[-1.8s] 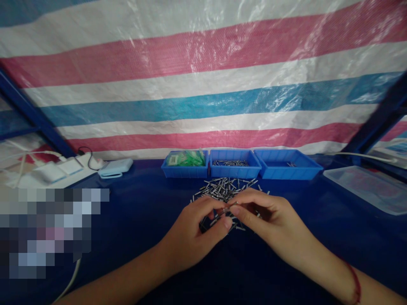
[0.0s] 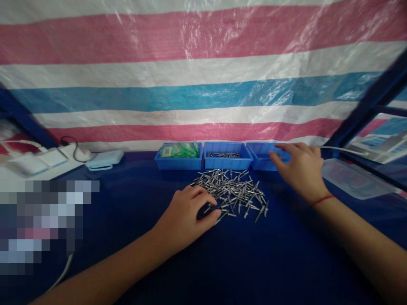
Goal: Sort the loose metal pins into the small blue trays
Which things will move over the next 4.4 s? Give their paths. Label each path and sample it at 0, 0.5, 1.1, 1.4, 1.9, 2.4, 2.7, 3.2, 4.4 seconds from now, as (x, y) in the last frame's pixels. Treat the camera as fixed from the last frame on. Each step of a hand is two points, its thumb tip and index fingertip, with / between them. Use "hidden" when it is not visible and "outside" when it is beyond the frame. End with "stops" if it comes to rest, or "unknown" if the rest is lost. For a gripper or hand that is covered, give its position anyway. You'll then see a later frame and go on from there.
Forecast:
silver metal pin: hidden hidden (218, 194) (219, 196) (218, 196) (225, 176) (279, 150) hidden hidden
left hand: (218, 212)/(216, 208) (217, 208)/(216, 210) (213, 196)/(215, 202) (218, 202)/(220, 201) (216, 199)/(216, 198) (214, 199)/(211, 185) (214, 206)/(214, 194) (210, 207)/(206, 207) (214, 199)/(213, 199)
right hand: (272, 152)/(274, 147) (238, 183)/(233, 180) (224, 196)/(222, 195) (224, 197)/(221, 197) (224, 197)/(219, 196) (238, 179)/(231, 181) (280, 147)/(278, 147) (243, 174)/(239, 172) (225, 198)/(222, 197)

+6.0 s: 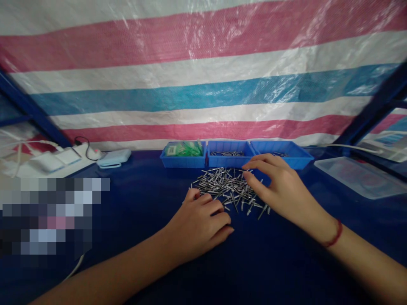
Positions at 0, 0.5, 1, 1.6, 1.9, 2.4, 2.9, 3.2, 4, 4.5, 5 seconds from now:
silver metal pin: hidden (225, 204) (221, 193) (221, 193) (218, 194) (217, 194) (277, 138) hidden hidden hidden hidden
left hand: (233, 228)/(227, 226) (217, 206)/(222, 207) (216, 194)/(220, 194) (221, 197)/(223, 200) (219, 197)/(219, 196) (219, 198)/(218, 198) (216, 206)/(217, 200) (213, 203)/(215, 207) (220, 198)/(220, 199) (218, 197)/(220, 198) (215, 194)/(217, 195)
right hand: (247, 173)/(243, 171) (238, 186)/(231, 184) (226, 195)/(222, 194) (227, 194)/(222, 194) (228, 195)/(222, 193) (225, 198)/(219, 199) (281, 148)/(277, 152) (264, 158)/(263, 157) (221, 201)/(221, 212) (221, 202)/(217, 207) (230, 195)/(227, 195)

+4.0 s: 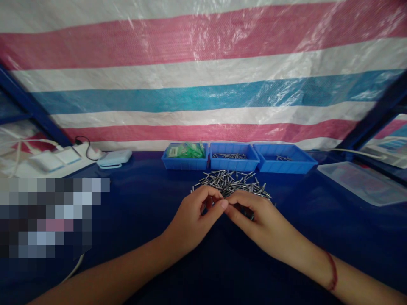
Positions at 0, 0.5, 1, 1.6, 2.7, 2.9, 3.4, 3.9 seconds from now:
silver metal pin: (225, 199) (225, 200) (227, 197) (281, 152) hidden hidden hidden hidden
left hand: (223, 202)/(223, 203) (221, 201)/(223, 202) (218, 198)/(220, 199) (207, 191)/(212, 191) (214, 191)/(215, 193) (211, 184)/(212, 186) (218, 194)/(220, 200) (224, 200)/(226, 201)
right hand: (225, 206)/(225, 217) (224, 206)/(220, 212) (234, 199)/(230, 200) (283, 149)/(283, 150) (239, 188)/(233, 185) (236, 190)/(231, 189) (235, 194)/(232, 195) (236, 198)/(232, 195)

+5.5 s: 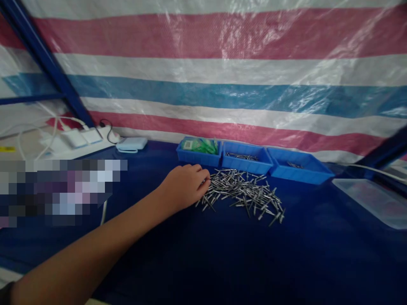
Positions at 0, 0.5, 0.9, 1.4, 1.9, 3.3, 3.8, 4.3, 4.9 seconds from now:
silver metal pin: hidden hidden hidden (236, 187) (240, 191) (286, 158) hidden hidden hidden
left hand: (208, 180)/(206, 182) (203, 194)/(207, 197) (210, 186)/(209, 190) (232, 189)/(232, 192) (238, 194)/(240, 201) (226, 194)/(230, 180) (203, 182)/(208, 180) (215, 189)/(214, 191) (229, 189)/(231, 191)

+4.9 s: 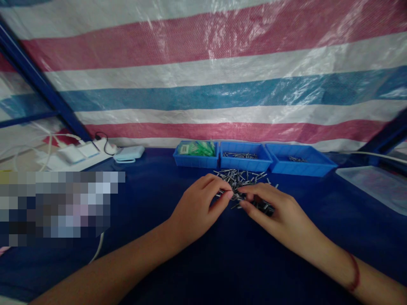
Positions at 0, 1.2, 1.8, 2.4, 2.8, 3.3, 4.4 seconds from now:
left hand: (228, 193)/(231, 195) (232, 196)/(235, 196) (236, 202)/(235, 189) (223, 211)/(220, 207) (219, 201)/(216, 201) (208, 194)/(215, 194) (242, 209)/(239, 220)
right hand: (245, 202)/(238, 195) (246, 202)/(243, 204) (295, 157)/(293, 159) (269, 174)/(267, 162) (253, 195)/(247, 181) (249, 200)/(242, 185) (243, 205)/(241, 205)

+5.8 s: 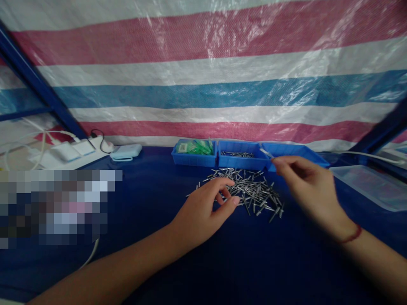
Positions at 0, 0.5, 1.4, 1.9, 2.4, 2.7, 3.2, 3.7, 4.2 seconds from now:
silver metal pin: hidden hidden hidden (238, 197) (238, 199) (238, 199) (240, 193) (255, 182) hidden
left hand: (236, 200)/(235, 186) (211, 197)/(212, 196) (228, 201)/(224, 202) (236, 200)/(235, 191) (236, 197)/(237, 200) (235, 196)/(237, 196) (231, 194)/(234, 193) (232, 195)/(234, 186) (229, 209)/(230, 209)
right hand: (277, 161)/(274, 166) (271, 166)/(270, 163) (243, 206)/(236, 201) (238, 206)/(231, 208) (237, 206)/(230, 211) (238, 205)/(230, 206) (243, 198)/(238, 197) (262, 186)/(263, 191) (282, 159)/(283, 157)

